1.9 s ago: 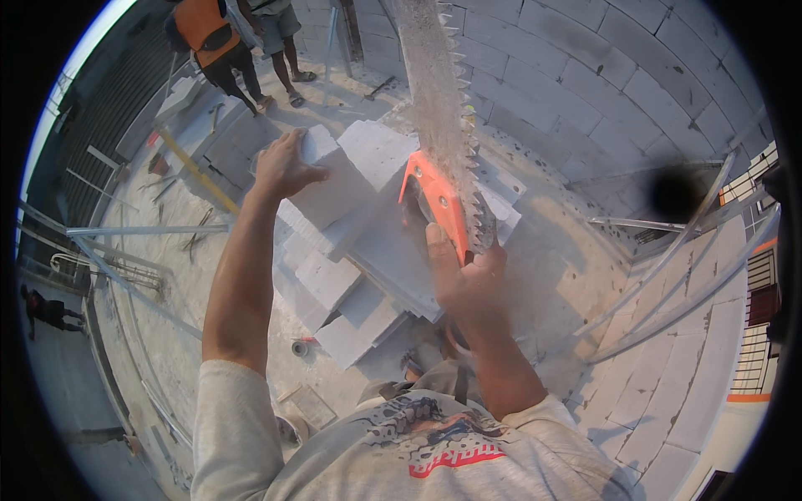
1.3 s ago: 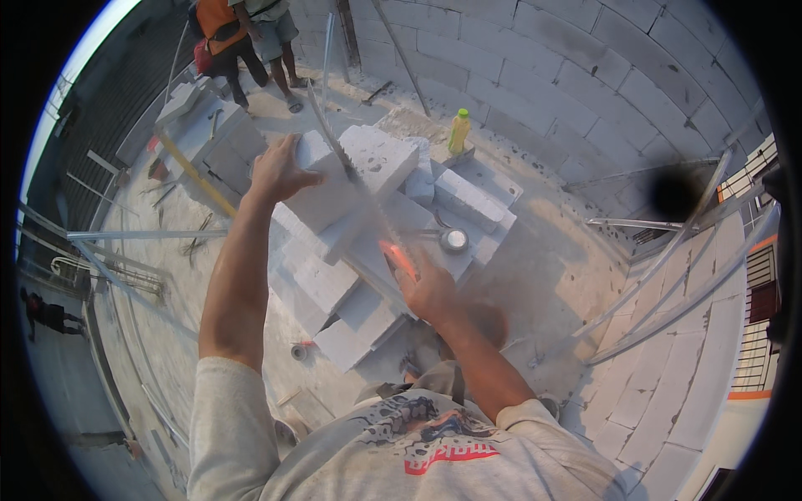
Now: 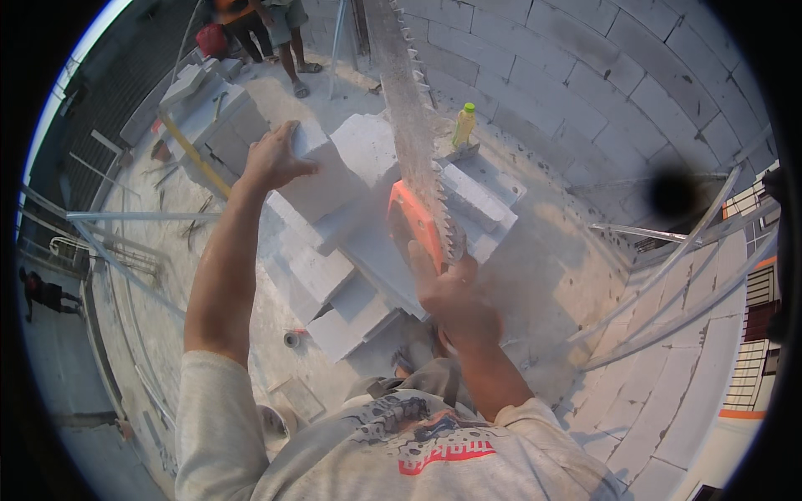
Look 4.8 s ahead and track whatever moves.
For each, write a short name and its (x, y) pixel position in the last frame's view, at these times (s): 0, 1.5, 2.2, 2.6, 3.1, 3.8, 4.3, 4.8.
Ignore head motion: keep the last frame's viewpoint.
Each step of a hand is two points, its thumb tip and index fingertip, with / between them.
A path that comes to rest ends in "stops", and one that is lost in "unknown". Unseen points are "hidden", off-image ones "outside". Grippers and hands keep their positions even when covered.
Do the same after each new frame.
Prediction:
hand saw with orange handle: (416, 144) (383, 195) (386, 195) (347, 156) (379, 165) (355, 130) (335, 143) (340, 136)
cut white concrete block: (316, 175) (302, 163) (315, 183) (305, 174) (327, 179) (302, 163) stops
left hand: (313, 172)/(294, 125) (282, 120)/(271, 128) (311, 221)/(291, 222) (299, 195)/(282, 219) (327, 215)/(287, 193) (288, 187)/(254, 150) (313, 171)/(282, 126) (314, 173)/(282, 128)
right hand: (410, 256)/(422, 227) (435, 270)/(441, 257) (435, 267)/(437, 252) (411, 255)/(420, 229) (431, 266)/(439, 243) (390, 222)/(397, 189) (374, 219)/(375, 194) (378, 213)/(378, 187)

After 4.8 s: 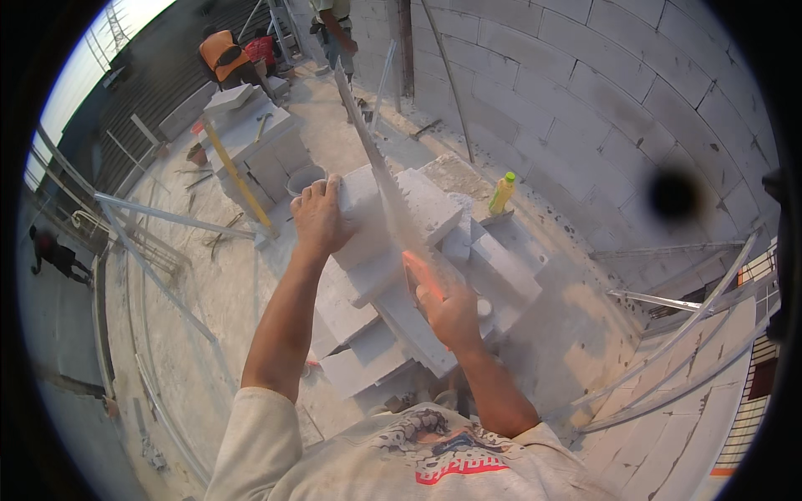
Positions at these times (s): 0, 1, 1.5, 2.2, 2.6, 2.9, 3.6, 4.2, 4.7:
hand saw with orange handle: (393, 203) (399, 182) (410, 165) (490, 116) (488, 113) (404, 223) (416, 165) (454, 138) (433, 143)
left hand: (360, 229)/(334, 178) (360, 225)/(334, 176) (360, 225)/(335, 176) (354, 227)/(331, 179) (355, 232)/(329, 181) (353, 229)/(329, 178) (352, 231)/(327, 182) (350, 233)/(324, 185) (347, 232)/(319, 187)
right hand: (422, 284)/(423, 258) (444, 284)/(449, 261) (453, 280)/(459, 258) (470, 260)/(481, 227) (496, 243)/(498, 215) (438, 282)/(442, 261) (467, 270)/(471, 245) (474, 240)/(478, 208) (468, 246)/(474, 213)

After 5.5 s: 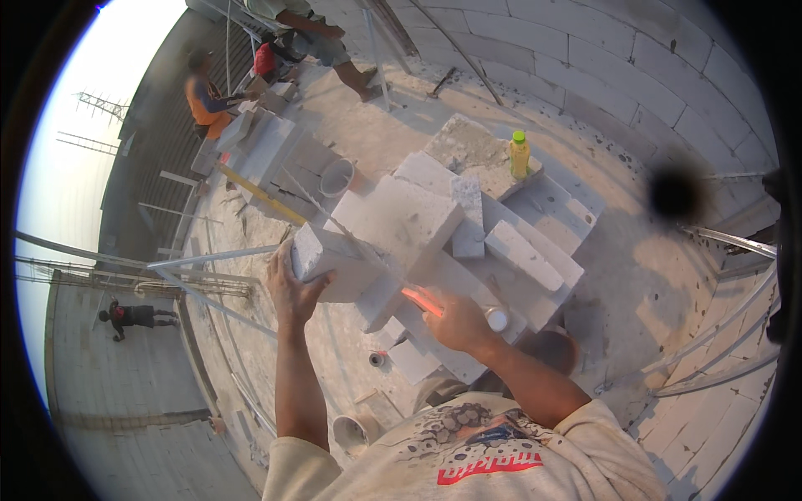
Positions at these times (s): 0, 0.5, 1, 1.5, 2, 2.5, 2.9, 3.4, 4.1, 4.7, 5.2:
hand saw with orange handle: (363, 250) (381, 257) (385, 256) (383, 254) (379, 251) (386, 255) (345, 224) (358, 220) (393, 255) (394, 244) (402, 248)
cut white concrete block: (333, 264) (333, 264) (334, 262) (334, 264) (332, 264) (334, 264) (333, 263) (335, 261) (332, 260) (333, 350) (348, 394)
left hand: (330, 278)/(290, 240) (334, 279)/(291, 244) (332, 278)/(291, 243) (332, 279)/(292, 242) (331, 278)/(290, 240) (331, 277)/(290, 241) (333, 277)/(291, 241) (332, 274)/(290, 241) (333, 272)/(291, 239) (314, 380)/(320, 369) (325, 411)/(340, 382)
right hand: (423, 311)/(428, 286) (427, 311)/(431, 285) (426, 308)/(426, 285) (423, 305)/(427, 281) (426, 303)/(428, 278) (427, 313)/(433, 291) (410, 305)/(412, 273) (417, 293)/(417, 262) (438, 296)/(438, 282) (455, 259)/(475, 233) (354, 406)/(379, 356)

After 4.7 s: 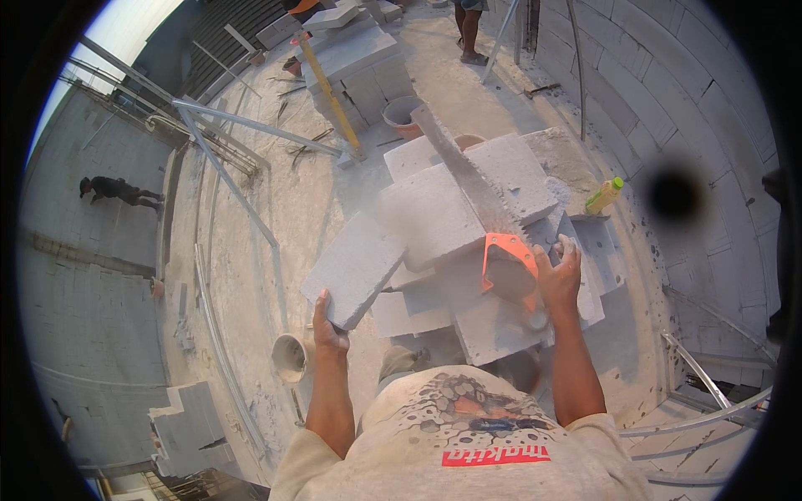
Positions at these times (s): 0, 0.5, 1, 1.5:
cut white concrete block: (355, 269) (360, 324) (400, 364) (399, 375)
left hand: (321, 292)/(326, 282) (319, 331)/(343, 305) (380, 374)/(383, 333) (387, 389)/(382, 355)
right hand: (535, 247)/(558, 235) (383, 342)/(418, 299) (448, 399)/(472, 397) (509, 428)/(513, 432)

